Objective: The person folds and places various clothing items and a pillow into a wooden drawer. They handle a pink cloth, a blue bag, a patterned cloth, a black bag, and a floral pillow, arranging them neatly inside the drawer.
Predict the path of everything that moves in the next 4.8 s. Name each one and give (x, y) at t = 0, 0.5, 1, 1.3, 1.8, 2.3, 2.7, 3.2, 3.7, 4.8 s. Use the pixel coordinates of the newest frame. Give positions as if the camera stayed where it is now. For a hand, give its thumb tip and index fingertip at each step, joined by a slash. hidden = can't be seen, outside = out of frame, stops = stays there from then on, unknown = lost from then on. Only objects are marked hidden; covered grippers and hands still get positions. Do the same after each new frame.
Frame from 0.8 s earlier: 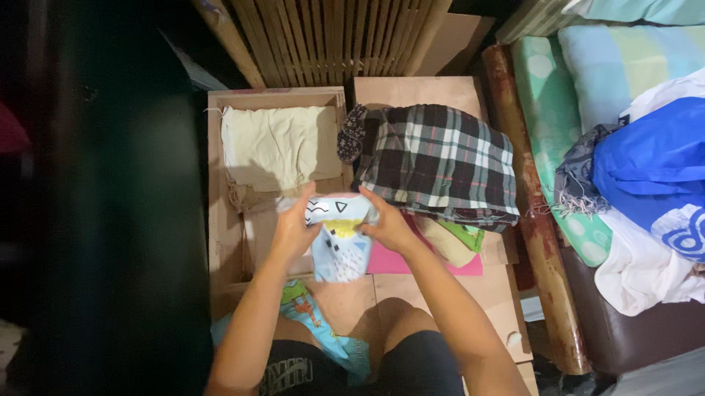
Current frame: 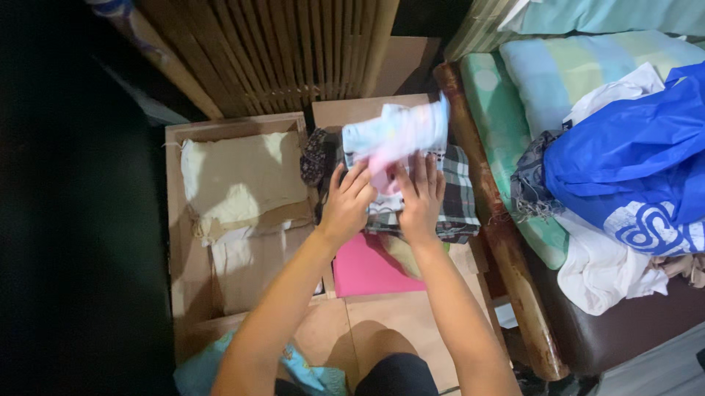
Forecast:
light blue and pink cartoon-print cloth: (392, 148) (394, 190) (405, 191) (405, 191) (405, 191) (405, 191) (405, 191) (405, 191) hidden hidden
stack of folded cream and beige cloths: (245, 181) (245, 181) (245, 181) (245, 181) (245, 181) (231, 194) (229, 196) (268, 216) (393, 99) (408, 173)
left hand: (362, 198)/(369, 194) (362, 220)/(367, 201) (291, 240)/(280, 212) (269, 242)/(259, 218) (279, 243)/(271, 219) (260, 263)/(247, 248) (208, 269)/(229, 269) (231, 257)/(226, 247) (327, 171)/(310, 148) (324, 244)/(319, 235)
right hand: (405, 193)/(402, 170) (368, 214)/(370, 180) (301, 235)/(297, 210) (294, 239)/(306, 224) (302, 229)/(313, 230) (285, 210)/(289, 209) (236, 222)/(237, 208) (267, 241)/(260, 223) (478, 153)/(513, 113) (335, 217)/(338, 195)

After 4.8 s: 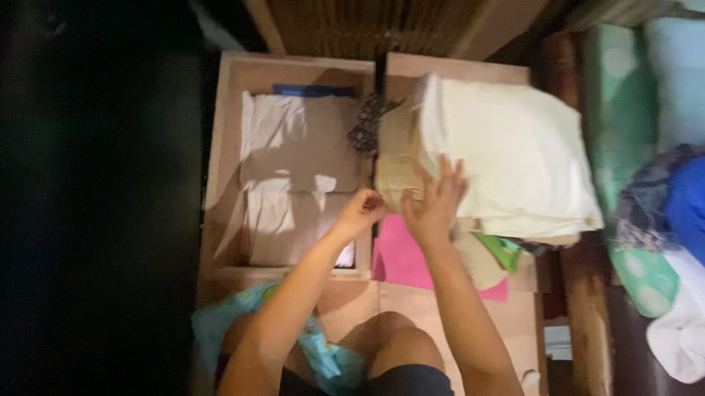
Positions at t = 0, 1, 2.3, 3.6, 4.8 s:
stack of folded cream and beige cloths: (490, 160) (457, 220) stops
stack of folded white cloths: (300, 141) (289, 151) (304, 122) (505, 133) (467, 144)
left hand: (380, 214)/(377, 204) (303, 203)/(295, 197) (236, 176)/(255, 167) (457, 191)/(455, 184) (293, 242)/(294, 240)
right hand: (409, 191)/(421, 167) (335, 203)/(349, 180) (309, 160)/(296, 141) (534, 222)/(566, 206) (325, 260)/(335, 260)

